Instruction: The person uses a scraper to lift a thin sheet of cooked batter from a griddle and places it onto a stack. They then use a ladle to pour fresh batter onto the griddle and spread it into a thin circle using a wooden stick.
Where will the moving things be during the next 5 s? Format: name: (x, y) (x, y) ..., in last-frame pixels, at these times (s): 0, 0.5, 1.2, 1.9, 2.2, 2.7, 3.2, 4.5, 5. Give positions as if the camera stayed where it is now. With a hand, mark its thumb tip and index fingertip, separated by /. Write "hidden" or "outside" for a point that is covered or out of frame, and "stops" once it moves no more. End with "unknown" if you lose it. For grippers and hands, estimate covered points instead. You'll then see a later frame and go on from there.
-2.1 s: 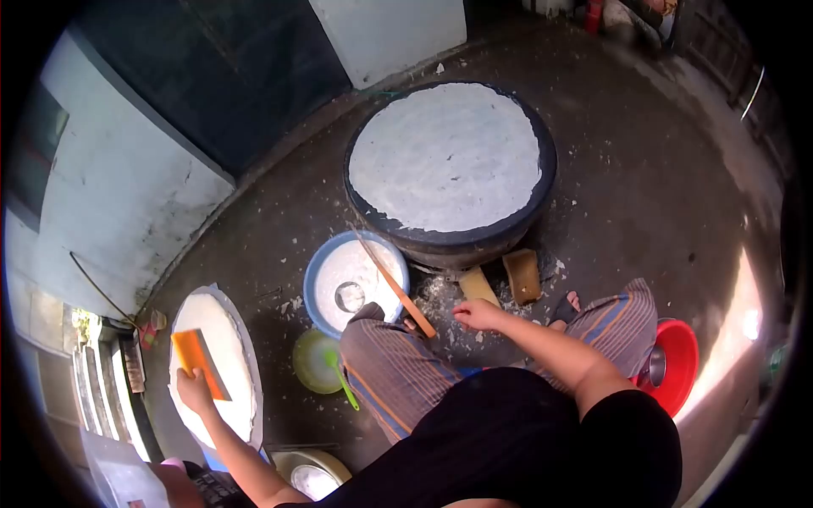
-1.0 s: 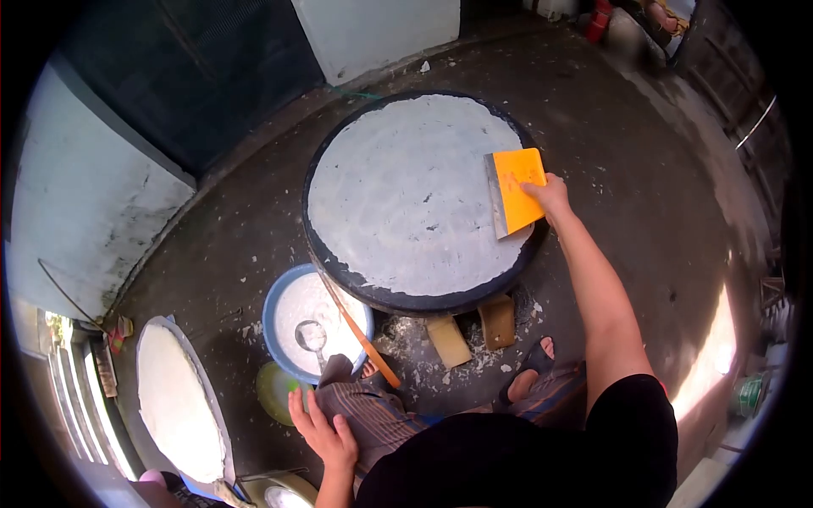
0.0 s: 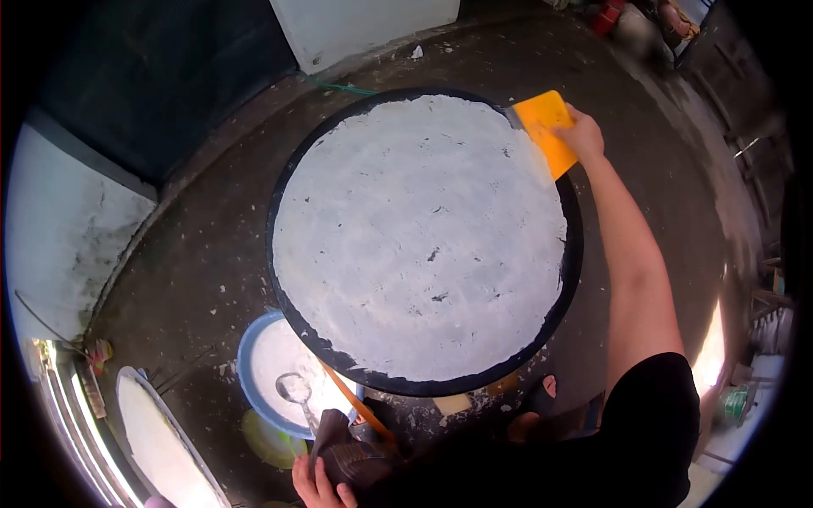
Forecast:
orange scraper with metal blade: (546, 131) (458, 78) (275, 350) (586, 240) (589, 279) (480, 451) (463, 434) (498, 342) (507, 470)
thin round cooked batter sheet: (419, 236) (419, 236) (419, 236) (419, 236) (419, 236) (419, 236) (419, 236) (440, 208) (444, 247)
left hand: (341, 481)/(319, 459) (325, 465)/(305, 448) (329, 493)/(307, 477) outside outside outside outside (431, 298)/(429, 290) (399, 422)/(406, 425)
right hand: (564, 128)/(577, 108) (476, 76)/(475, 52) (272, 322)/(250, 330) (594, 245)/(604, 235) (599, 283)/(610, 266) (497, 452)/(509, 435) (488, 437)/(477, 435) (526, 355)/(519, 347) (546, 467)/(539, 463)

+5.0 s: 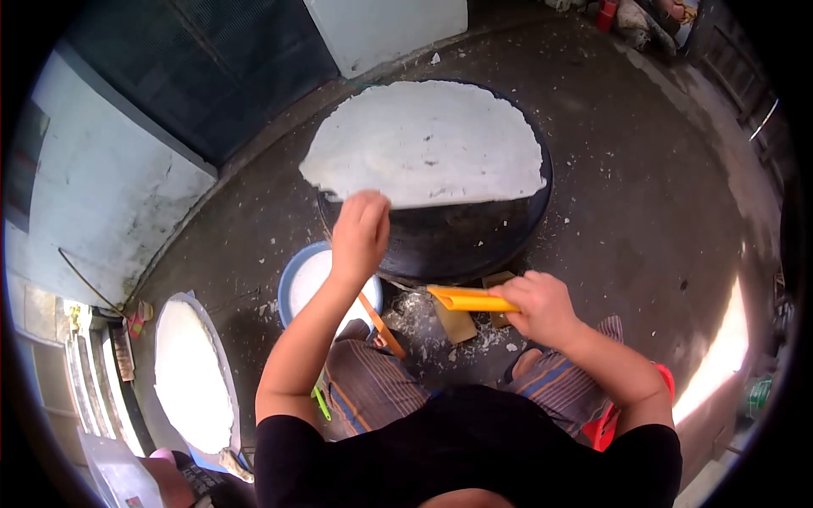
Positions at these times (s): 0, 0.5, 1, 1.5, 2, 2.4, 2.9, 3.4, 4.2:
orange scraper with metal blade: (473, 300) (483, 282) (385, 238) (179, 213) (225, 387) (302, 311) (248, 302) (194, 370) (201, 373)
thin round cooked batter sheet: (423, 144) (415, 201) (279, 207) (193, 252) (162, 372) (198, 376) (192, 378) stops
long wooden spreading stick: (376, 319) (376, 319) (376, 319) (376, 319) (376, 319) (376, 319) (376, 319) (336, 280) (398, 191)
left hand: (382, 211)/(384, 203) (350, 261)/(352, 269) (160, 215)/(158, 213) (96, 303)/(93, 294) (177, 449)/(169, 442) (208, 445)/(208, 441) (234, 410)/(214, 395) (204, 384)/(203, 381) (263, 402)/(263, 395)
right hand: (511, 309)/(498, 292) (530, 288)/(512, 264) (363, 176)/(364, 116) (129, 175)/(124, 173) (188, 359)/(170, 349) (265, 275)/(254, 257) (251, 296)/(251, 299) (318, 321)/(322, 309) (407, 251)/(405, 223)

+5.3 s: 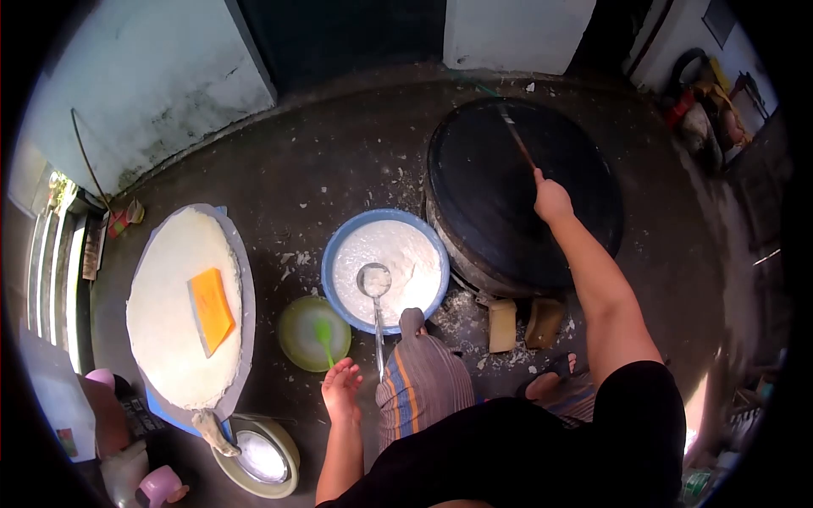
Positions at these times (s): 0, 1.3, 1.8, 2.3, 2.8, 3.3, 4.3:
long wooden spreading stick: (521, 146) (596, 276) (596, 277) (584, 280) (482, 209) (358, 317) (339, 322)
left hand: (343, 369)/(343, 360) (356, 367)/(357, 358) (354, 367)/(355, 358) (354, 367)/(356, 359) (357, 368)/(357, 360) (345, 369)/(327, 364) (329, 368)/(333, 371)
right hand: (542, 195)/(533, 169) (573, 327)/(587, 309) (568, 324)/(584, 307) (562, 344)/(575, 324) (512, 276)/(508, 249) (388, 313)/(385, 310) (363, 312)/(359, 312)

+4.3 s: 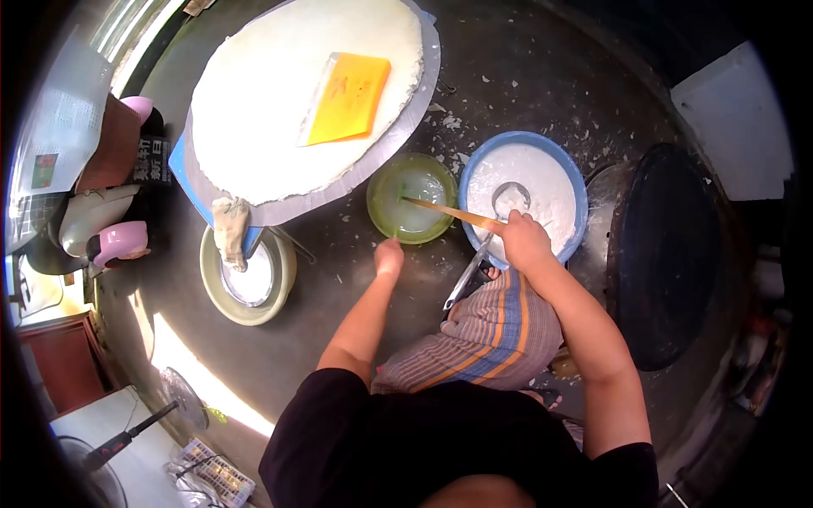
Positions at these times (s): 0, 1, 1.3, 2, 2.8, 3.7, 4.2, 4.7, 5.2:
long wooden spreading stick: (464, 216) (565, 246) (618, 295) (625, 319) (629, 322) (628, 312) (642, 304) (641, 326) (673, 307)
metal ladle: (483, 248) (492, 240) (498, 232) (483, 225) (520, 254) (510, 249) (539, 243) (638, 205) (668, 196)
green plastic brush: (398, 218) (435, 237) stops
left hand: (395, 239)/(395, 244) (481, 256)/(487, 273) (491, 253)/(490, 266) (472, 261)/(461, 259) (511, 272)/(514, 284) (502, 267)/(498, 278) (522, 281)/(526, 291) (638, 254)/(640, 266) (674, 219)/(674, 228)
right hand: (505, 233)/(497, 227) (597, 323)/(594, 306) (619, 380)/(623, 364) (615, 398)/(622, 382) (615, 399)/(626, 381) (615, 393)/(624, 376) (623, 391)/(620, 383) (615, 405)/(617, 400) (646, 375)/(662, 359)

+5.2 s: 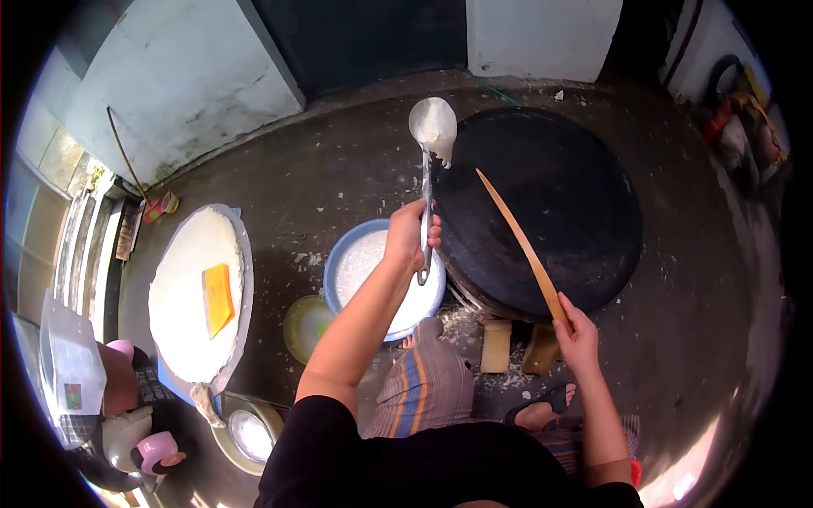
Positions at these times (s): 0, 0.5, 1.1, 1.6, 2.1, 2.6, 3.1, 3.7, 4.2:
long wooden spreading stick: (526, 248) (495, 221) (514, 217) (498, 190) (493, 183) (491, 177) (529, 158) (534, 164) (550, 171)
metal ladle: (427, 184) (437, 207) (443, 186) (433, 141) (370, 272) (379, 300) stops
left hand: (423, 201)/(434, 205) (441, 233)/(447, 234) (443, 201)/(447, 200) (422, 155)/(447, 151) (360, 294)/(378, 290) (371, 321)/(386, 316) stops
right hand: (560, 322)/(565, 295) (536, 282)/(534, 255) (557, 284)/(555, 257) (537, 245)/(531, 220) (539, 240)/(533, 216) (523, 230)/(522, 210) (552, 210)/(554, 192) (555, 212)/(554, 193) (557, 222)/(563, 198)

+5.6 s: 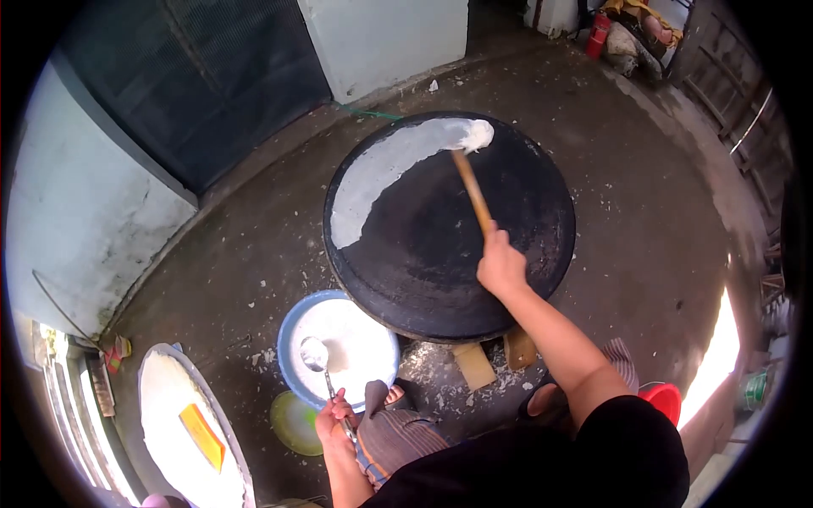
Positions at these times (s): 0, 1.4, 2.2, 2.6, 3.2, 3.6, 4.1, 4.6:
long wooden spreading stick: (473, 188) (543, 171) (483, 186) (509, 196) (449, 225) (445, 238) (414, 267) (425, 319)
metal ladle: (328, 381) (326, 377) (326, 376) (324, 379) (324, 381) (324, 384) (320, 387) (316, 395)
left hand: (330, 398)/(341, 391) (326, 396)/(342, 387) (325, 397)/(343, 388) (324, 400)/(341, 391) (325, 401)/(341, 392) (325, 403)/(343, 394) (323, 404)/(340, 397) (319, 411)/(336, 405)
right hand: (492, 256)/(497, 222) (566, 199)/(559, 190) (518, 220)/(513, 212) (534, 231)/(532, 221) (496, 249)/(489, 239) (495, 262)/(489, 252) (468, 289)/(462, 277) (488, 359)/(481, 343)

